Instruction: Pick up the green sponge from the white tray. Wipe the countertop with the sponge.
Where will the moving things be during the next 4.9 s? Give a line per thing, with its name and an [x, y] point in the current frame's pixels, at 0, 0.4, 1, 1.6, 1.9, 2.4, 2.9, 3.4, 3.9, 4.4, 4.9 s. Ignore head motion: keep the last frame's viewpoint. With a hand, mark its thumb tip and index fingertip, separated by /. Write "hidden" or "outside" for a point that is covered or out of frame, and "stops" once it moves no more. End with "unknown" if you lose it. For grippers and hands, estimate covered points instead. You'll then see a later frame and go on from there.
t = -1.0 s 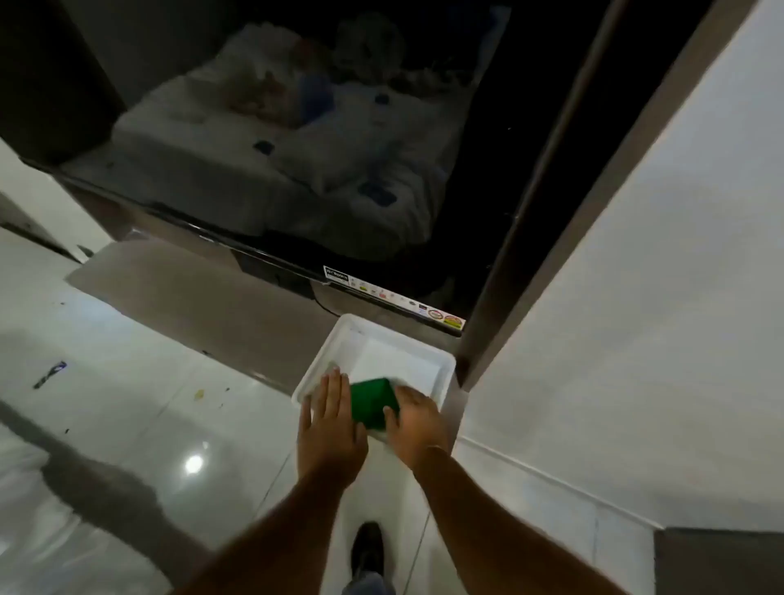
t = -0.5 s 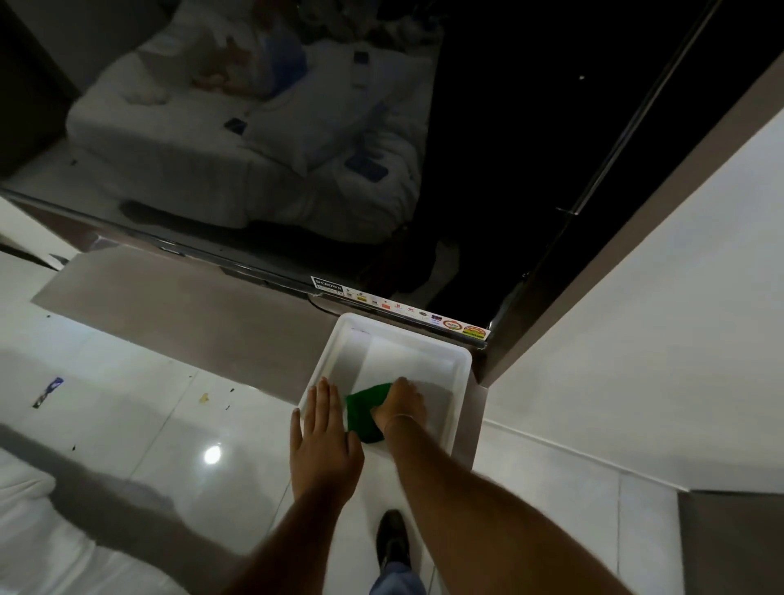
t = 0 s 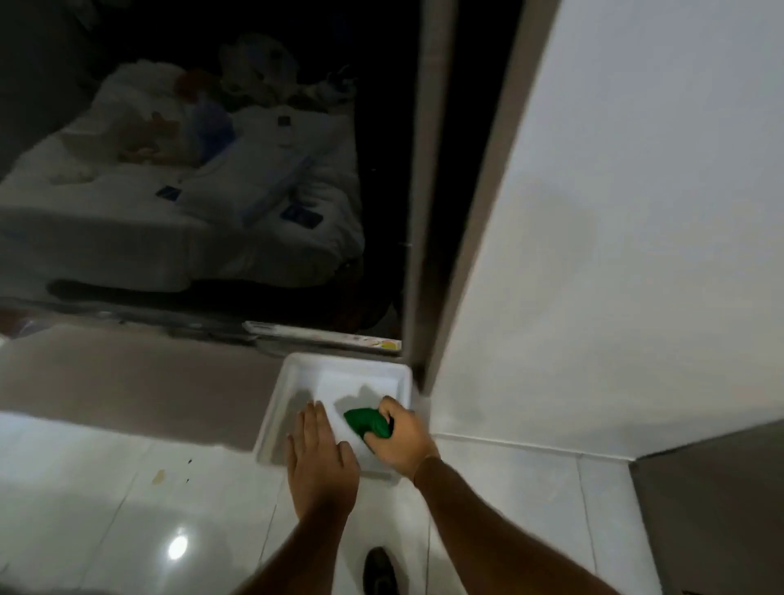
green sponge: [368, 422] [598, 505] outside outside outside outside outside outside outside outside outside
left hand: [340, 443]/[315, 405] [576, 496]/[592, 443] outside outside outside outside outside outside outside outside outside
right hand: [363, 435]/[375, 424] [602, 519]/[605, 484] outside outside outside outside outside outside outside outside outside

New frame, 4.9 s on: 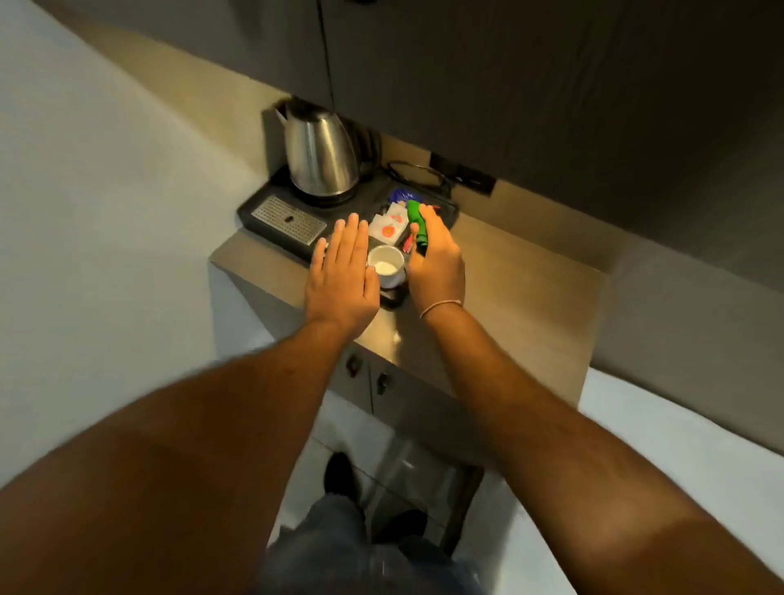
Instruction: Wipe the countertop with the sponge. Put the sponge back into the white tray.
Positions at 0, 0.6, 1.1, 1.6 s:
green sponge: [418, 224] [56, 332] outside outside
left hand: [368, 268]/[358, 222] [35, 408]/outside outside outside
right hand: [413, 239]/[425, 209] [57, 343]/[41, 314] outside outside

